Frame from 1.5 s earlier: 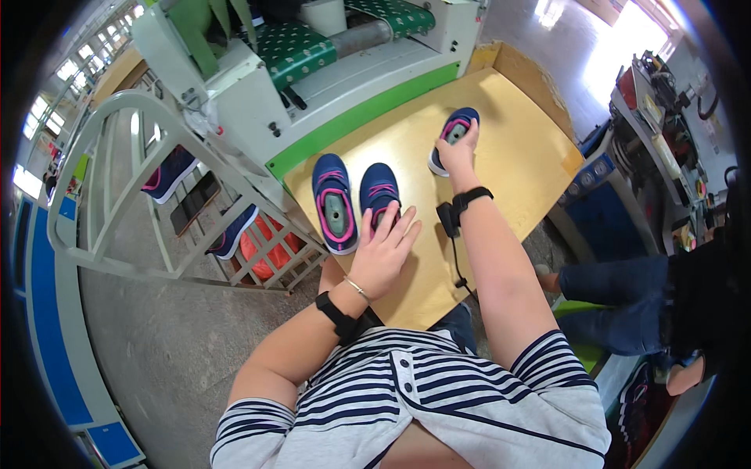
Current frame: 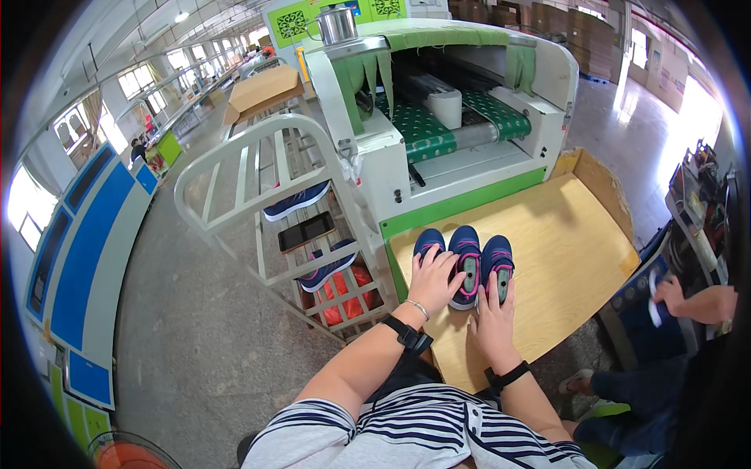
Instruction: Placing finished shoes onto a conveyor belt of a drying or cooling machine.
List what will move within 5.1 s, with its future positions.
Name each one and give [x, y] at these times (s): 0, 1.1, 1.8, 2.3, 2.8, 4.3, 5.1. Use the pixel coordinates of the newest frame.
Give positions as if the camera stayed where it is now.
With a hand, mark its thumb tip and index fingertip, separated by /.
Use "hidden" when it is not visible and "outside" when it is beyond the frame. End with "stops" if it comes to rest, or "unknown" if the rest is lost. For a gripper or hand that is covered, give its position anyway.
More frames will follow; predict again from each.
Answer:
navy sneaker with pink trim: hidden [436, 251] [435, 269] stops
navy sneaker with pink trim: hidden [472, 262] [472, 262] [472, 262] [472, 262] [469, 259] [467, 199]
navy sneaker with pink trim: [496, 270] [496, 275] [502, 264] [487, 197] [441, 112] stops
navy sneaker with pink trim: hidden [554, 210] [541, 274] [552, 204] [486, 84] stops
navy sneaker with pink trim: hidden hidden hidden hidden [571, 200] [558, 266] [536, 245]
right hand: [475, 320]/[483, 288] [508, 219]/[531, 201] [530, 307]/[551, 283] [561, 220]/[572, 208] [498, 150]/[511, 124] [551, 287]/[579, 274] [540, 258]/[549, 253]

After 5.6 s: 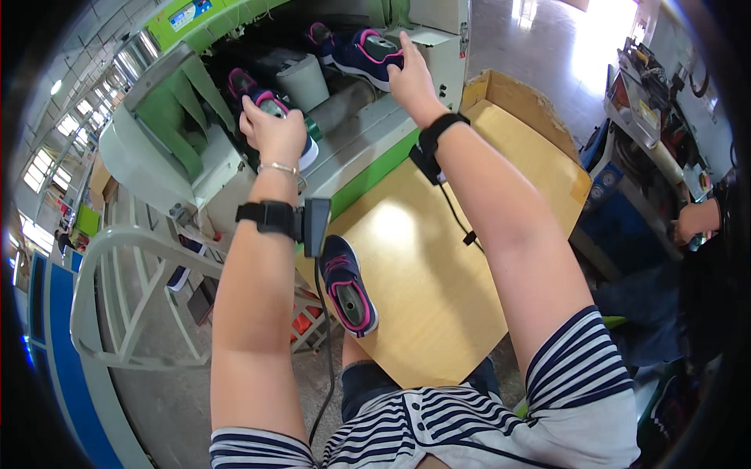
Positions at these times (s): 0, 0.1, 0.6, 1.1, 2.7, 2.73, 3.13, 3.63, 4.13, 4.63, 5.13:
navy sneaker with pink trim: [347, 285] [347, 285] [346, 281] [345, 279] [290, 129] [290, 129] [286, 128] [239, 96] stops
navy sneaker with pink trim: [282, 122] [281, 122] [235, 90] [235, 90] [235, 90] [235, 90] [235, 90] [235, 90] [235, 90] hidden hidden
navy sneaker with pink trim: [370, 56] [325, 45] stops
navy sneaker with pink trim: hidden hidden [466, 229] [466, 229] [450, 141] [440, 117] [378, 57] [350, 49] stops
navy sneaker with pink trim: hidden hidden hidden hidden [645, 152] [645, 152] [645, 152] [447, 148] [465, 172] [434, 303] [437, 326]
left hand: [292, 112]/[244, 98] [291, 103]/[240, 98] [371, 299]/[328, 271] [365, 296]/[324, 272] [303, 126]/[254, 99] [302, 124]/[254, 97] [300, 111]/[250, 94] [332, 169]/[272, 137] [387, 298]/[343, 266] unknown
right hand: [389, 65]/[405, 35] [391, 105]/[401, 67] [427, 370]/[420, 330] [422, 288]/[426, 251] [472, 158]/[476, 135] [458, 131]/[466, 111] [391, 68]/[408, 50] [415, 172]/[434, 147] [453, 162]/[473, 139] [458, 310]/[451, 272] [450, 336]/[453, 307]

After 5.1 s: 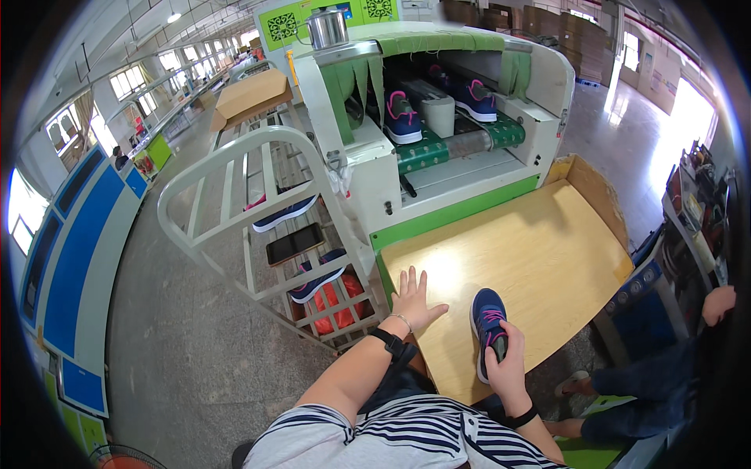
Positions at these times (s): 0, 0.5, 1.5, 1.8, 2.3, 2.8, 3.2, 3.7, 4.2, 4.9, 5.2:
navy sneaker with pink trim: [489, 332] [490, 332] [495, 327] [495, 326] [554, 317] [559, 316] [552, 318] [550, 320] [548, 320] [545, 193] [486, 109]
navy sneaker with pink trim: hidden hidden [523, 223] [523, 223] [523, 223] [512, 223] [460, 287] [469, 266] [436, 132] [417, 119] [417, 119]
right hand: [492, 350]/[504, 324] [492, 349]/[504, 323] [488, 350]/[502, 323] [488, 351]/[501, 323] [543, 335]/[565, 315] [533, 341]/[559, 321] [538, 341]/[562, 322] [533, 343]/[560, 325] [534, 345]/[563, 326] [559, 203]/[571, 189] [498, 116]/[509, 103]

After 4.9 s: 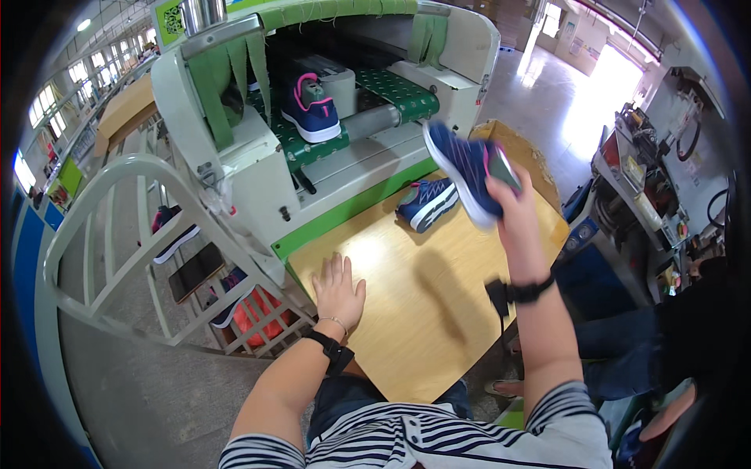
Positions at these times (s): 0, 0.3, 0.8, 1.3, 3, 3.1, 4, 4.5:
navy sneaker with pink trim: [472, 172] [394, 80] [378, 73] [378, 73] [378, 73] [378, 73] [378, 73] hidden
navy sneaker with pink trim: [428, 203] [428, 203] [461, 213] [380, 290] [354, 263] [354, 264] [354, 269] [352, 271]
left hand: [362, 282]/[345, 258] [362, 285]/[346, 261] [360, 282]/[344, 258] [367, 277]/[343, 252] [370, 292]/[342, 255] [370, 292]/[342, 254] [370, 279]/[337, 242] [368, 279]/[338, 244]
right hand: [489, 182]/[500, 163] [408, 86]/[421, 70] [431, 224]/[470, 199] [394, 332]/[404, 286] [407, 198]/[421, 182] [412, 199]/[429, 180] [408, 334]/[411, 301] [420, 375]/[419, 343]

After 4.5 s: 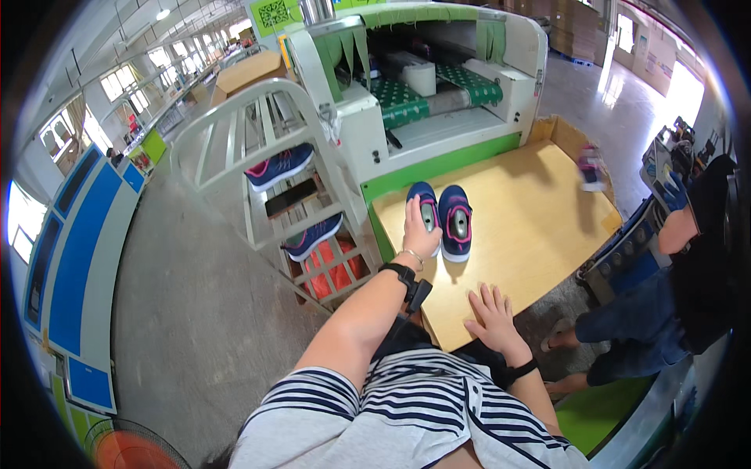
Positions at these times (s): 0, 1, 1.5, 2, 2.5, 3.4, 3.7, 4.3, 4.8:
navy sneaker with pink trim: [424, 215] [423, 223] [408, 209] stops
navy sneaker with pink trim: [455, 222] [455, 222] [455, 210] [450, 199] [439, 203] stops
navy sneaker with pink trim: [590, 168] [590, 168] [590, 168] [496, 187] [500, 248] [500, 247] [499, 249] [460, 233] [458, 239]
navy sneaker with pink trim: hidden hidden hidden hidden hidden [513, 159] [513, 159] [513, 159] [516, 191]
left hand: [436, 229]/[415, 195] [432, 239]/[410, 206] [468, 232]/[441, 194] [463, 242]/[468, 218] [479, 224]/[467, 195] [487, 294]/[490, 243] [487, 294]/[490, 244] [460, 277]/[454, 228] [459, 283]/[453, 234]
right hand: [467, 324]/[471, 293] [464, 323]/[469, 293] [482, 314]/[480, 293] [509, 207]/[525, 195] [523, 273]/[529, 246] [485, 314]/[504, 284] [485, 314]/[504, 283] [528, 216]/[540, 190] [534, 235]/[548, 228]

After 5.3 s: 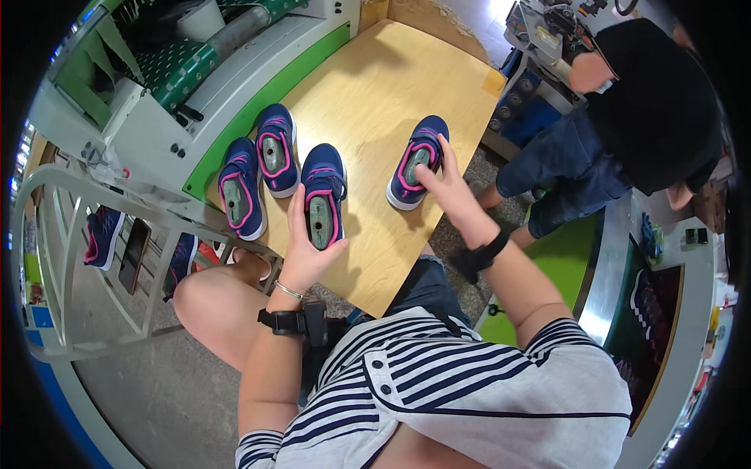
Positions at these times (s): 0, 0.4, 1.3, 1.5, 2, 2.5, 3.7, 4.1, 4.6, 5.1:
navy sneaker with pink trim: [277, 149] [277, 149] [277, 149] [277, 149] [277, 149] [277, 149] [277, 149] [272, 139] [275, 135] [162, 38]
navy sneaker with pink trim: [323, 196] [322, 196] hidden hidden [212, 54] [158, 56] stops
navy sneaker with pink trim: [418, 162] [369, 182] [357, 194] [359, 193] [370, 175] [368, 171] [207, 5] stops
navy sneaker with pink trim: hidden [303, 97] [303, 97] [303, 97] [303, 97] [303, 97] [295, 105] [295, 98] [318, 129] outside
right hand: [415, 164]/[438, 137] [399, 202]/[402, 153] [391, 198]/[399, 159] [392, 198]/[399, 160] [393, 206]/[399, 168] [386, 199]/[405, 152] [329, 97]/[317, 75] [342, 122]/[316, 75] [329, 144]/[351, 108] outside

